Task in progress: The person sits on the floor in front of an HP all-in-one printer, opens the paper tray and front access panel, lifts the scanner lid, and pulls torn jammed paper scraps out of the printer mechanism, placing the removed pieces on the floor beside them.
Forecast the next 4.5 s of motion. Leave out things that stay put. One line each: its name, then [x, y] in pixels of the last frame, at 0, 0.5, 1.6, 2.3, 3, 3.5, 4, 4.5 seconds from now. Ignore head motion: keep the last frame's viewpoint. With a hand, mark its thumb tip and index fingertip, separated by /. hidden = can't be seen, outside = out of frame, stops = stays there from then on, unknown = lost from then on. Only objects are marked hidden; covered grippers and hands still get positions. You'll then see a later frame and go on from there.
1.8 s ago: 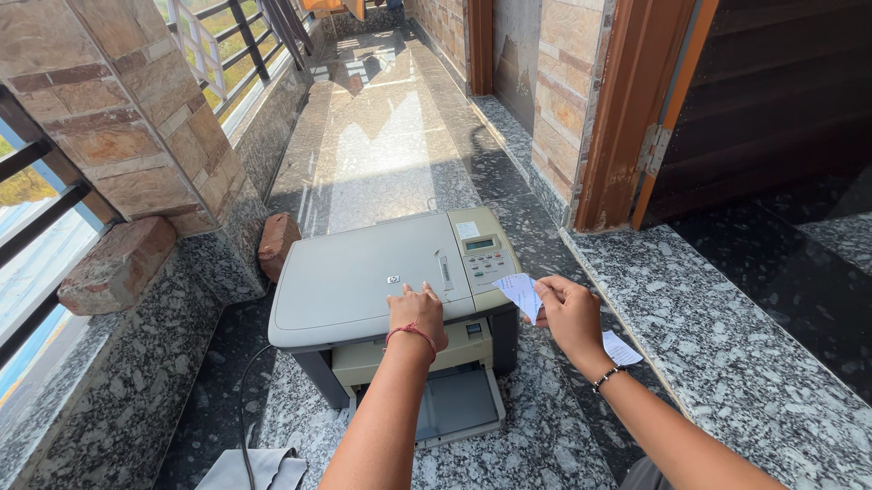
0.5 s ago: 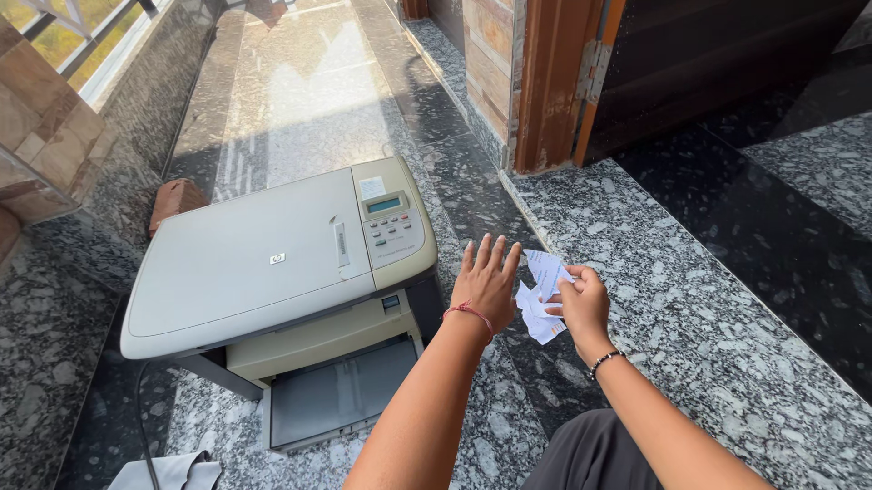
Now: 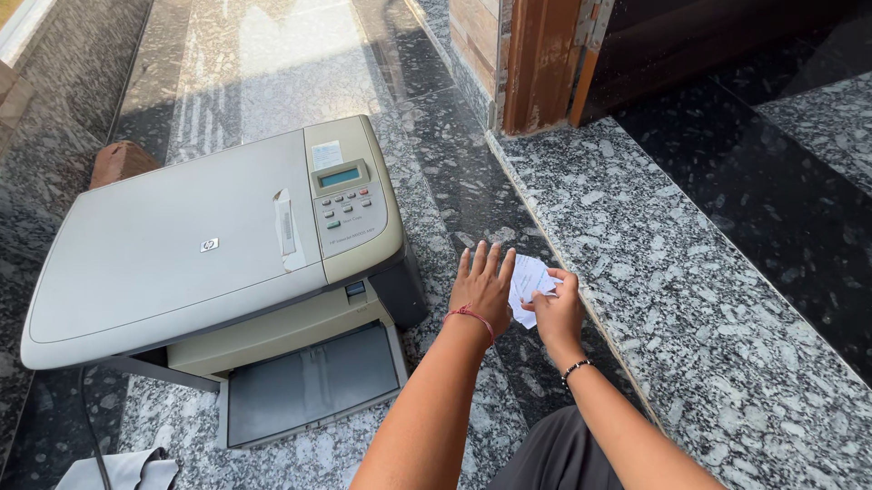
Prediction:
small torn white paper scrap: [530, 278] [525, 281] [510, 306] stops
left hand: [502, 305]/[510, 249] [492, 311]/[501, 256] [263, 317]/[249, 252] [194, 338]/[137, 290] [202, 349]/[148, 294] [198, 357]/[145, 298] [192, 353]/[147, 296] [164, 337]/[152, 294]
right hand: [535, 294]/[552, 273] [515, 301]/[541, 257] [314, 312]/[317, 244] [271, 311]/[301, 245] [297, 311]/[305, 249] [281, 281]/[331, 207] [283, 282]/[322, 203] [349, 294]/[328, 219]

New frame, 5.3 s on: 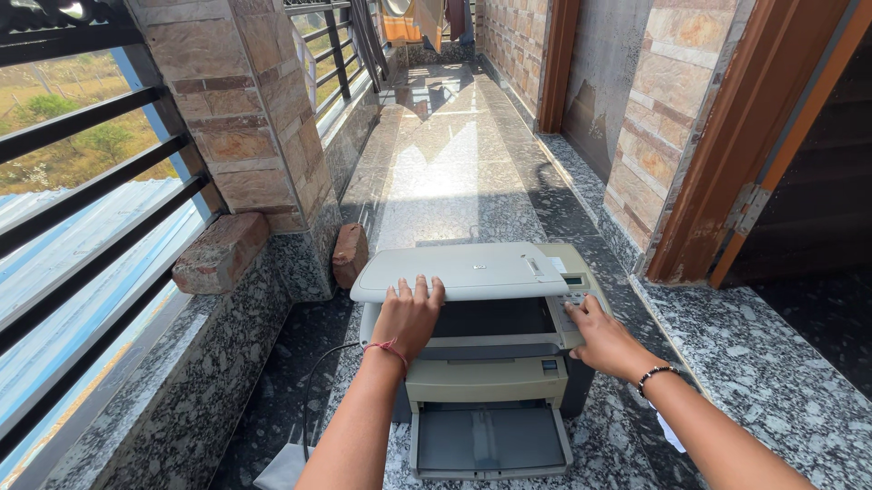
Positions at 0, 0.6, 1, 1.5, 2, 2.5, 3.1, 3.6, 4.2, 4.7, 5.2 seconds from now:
grey scanner lid: [459, 271] [456, 227] [453, 210] [452, 195] [451, 188] stops
left hand: [429, 302]/[431, 277] [430, 223]/[424, 217] [428, 187]/[423, 190] [419, 157]/[420, 160] [411, 179]/[418, 125] [416, 166]/[419, 127] [407, 166]/[418, 122] [414, 156]/[420, 118] [413, 173]/[415, 129] [422, 198]/[415, 149] [435, 299]/[418, 257]
right hand: [574, 355]/[568, 302] [571, 355]/[565, 304] [573, 356]/[565, 304] [575, 356]/[568, 305] [578, 362]/[567, 309] [579, 364]/[569, 310] [541, 224]/[555, 213] [523, 188]/[532, 186] [520, 194]/[548, 166] [519, 223]/[538, 164] [516, 319]/[518, 264]

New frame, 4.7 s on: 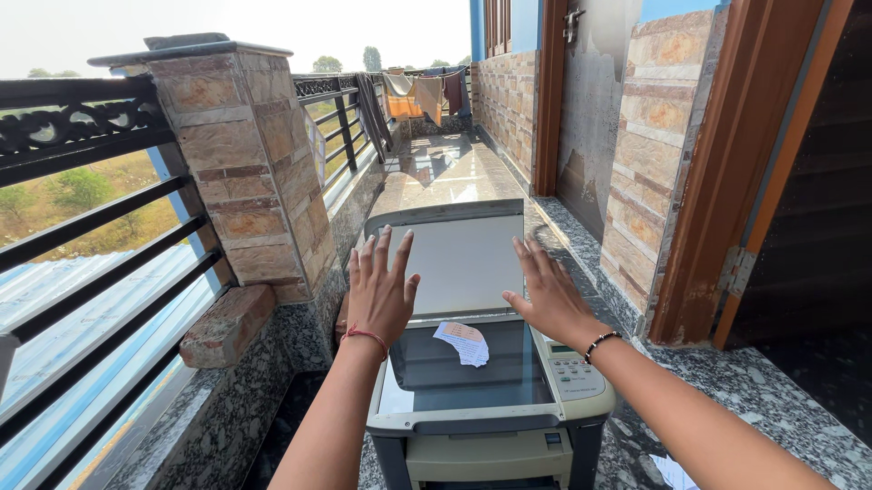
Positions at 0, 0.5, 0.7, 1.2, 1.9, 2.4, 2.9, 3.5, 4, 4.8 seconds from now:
curved torn paper scrap with orange patch: [465, 342] [465, 342] [465, 342] [465, 342] [465, 342] [465, 342] [460, 343] [464, 364] stops
left hand: [415, 277]/[408, 234] [430, 372]/[414, 331] [436, 393]/[419, 356] [449, 388]/[432, 357] [459, 392]/[438, 367] stops
right hand: [507, 297]/[520, 243] [510, 390]/[509, 335] [511, 408]/[513, 361] [512, 406]/[516, 376] [514, 408]/[516, 378] [483, 387]/[493, 338] [467, 387]/[473, 332] [471, 389]/[472, 346] [470, 382]/[477, 360] [477, 379]/[477, 368]

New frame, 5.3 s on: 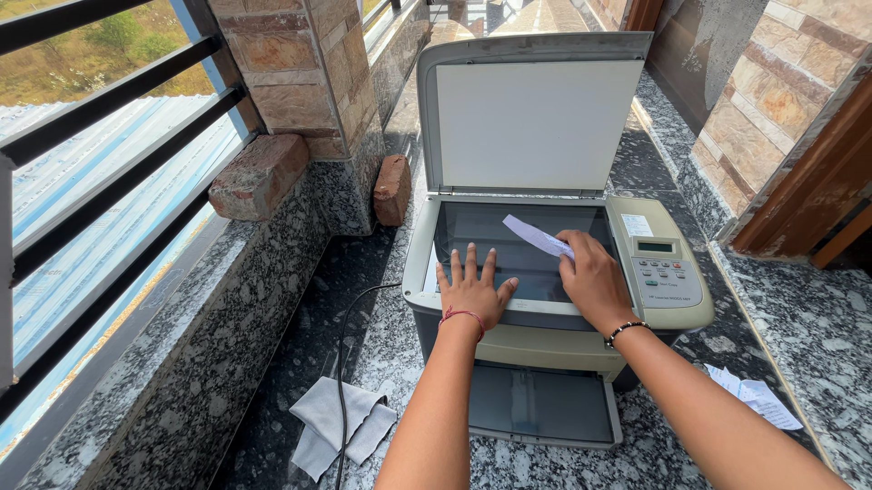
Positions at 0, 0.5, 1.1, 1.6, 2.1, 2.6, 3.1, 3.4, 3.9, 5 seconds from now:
curved torn paper scrap with orange patch: [538, 237] [573, 242] [767, 259] [805, 329] [758, 382] [726, 400] stops
left hand: [514, 278]/[491, 249] [518, 277]/[493, 248] [687, 273]/[651, 231] [789, 355]/[790, 307] [763, 380]/[771, 335] [770, 376]/[780, 329] [774, 354]/[789, 299] [760, 329]/[787, 268] [673, 313]/[704, 219] [669, 117]/outside
right hand: [564, 257]/[564, 241] [601, 259]/[604, 246] [806, 271]/[795, 262] [838, 355]/[834, 331] [794, 401]/[794, 372] [782, 386]/[801, 360] [784, 351]/[801, 315] [768, 318]/[788, 264] [730, 322]/[757, 211] [718, 180]/[766, 59]

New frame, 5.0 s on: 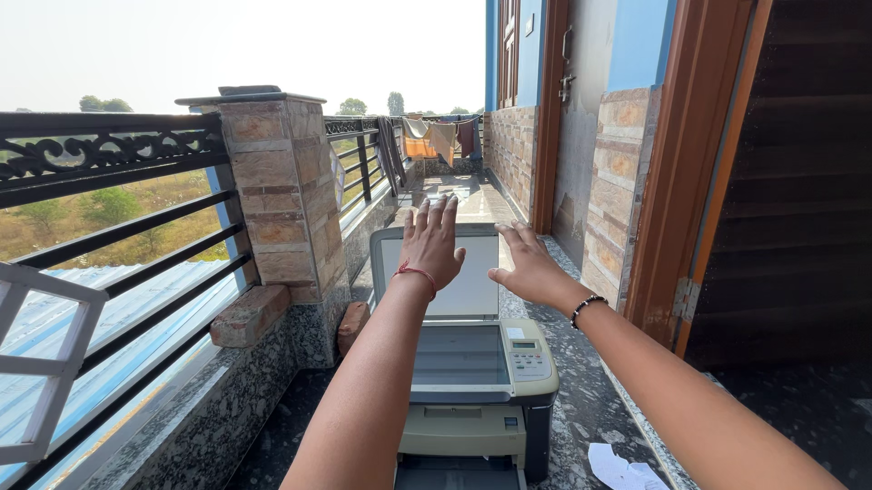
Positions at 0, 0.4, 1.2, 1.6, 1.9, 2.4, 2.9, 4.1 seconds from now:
left hand: [462, 251]/[452, 198] [449, 258]/[438, 205] [395, 242]/[384, 202] [402, 224]/[393, 183] [403, 226]/[396, 186] [407, 241]/[401, 201] [410, 257]/[407, 214] [388, 293]/[396, 259]
right hand: [491, 276]/[502, 227] [476, 267]/[481, 216] [465, 246]/[457, 202] [460, 228]/[465, 178] [459, 224]/[467, 175] [463, 251]/[469, 209] [470, 256]/[466, 217] [489, 266]/[463, 258]

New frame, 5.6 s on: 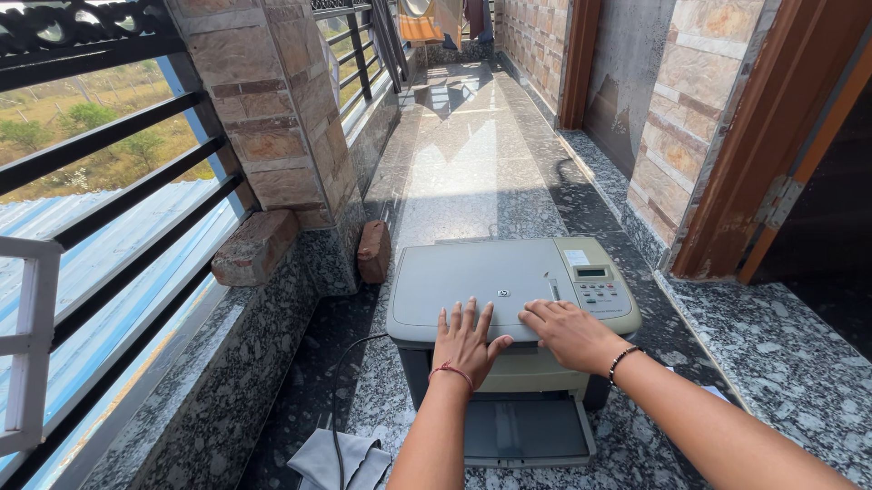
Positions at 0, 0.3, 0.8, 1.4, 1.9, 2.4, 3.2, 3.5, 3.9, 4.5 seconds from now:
left hand: [512, 337]/[487, 301] [523, 339]/[500, 302] [528, 345]/[503, 301] [509, 380]/[497, 317] [497, 411]/[498, 376] [495, 444]/[492, 398] [506, 475]/[498, 422] [515, 461]/[502, 425] stops
right hand: [544, 343]/[526, 313] [559, 321]/[577, 283] [567, 328]/[585, 287] [562, 346]/[585, 301] [566, 391]/[569, 365] [561, 428]/[561, 401] [538, 451]/[545, 413] [534, 432]/[548, 397] [532, 430]/[543, 390] [534, 429]/[541, 394]

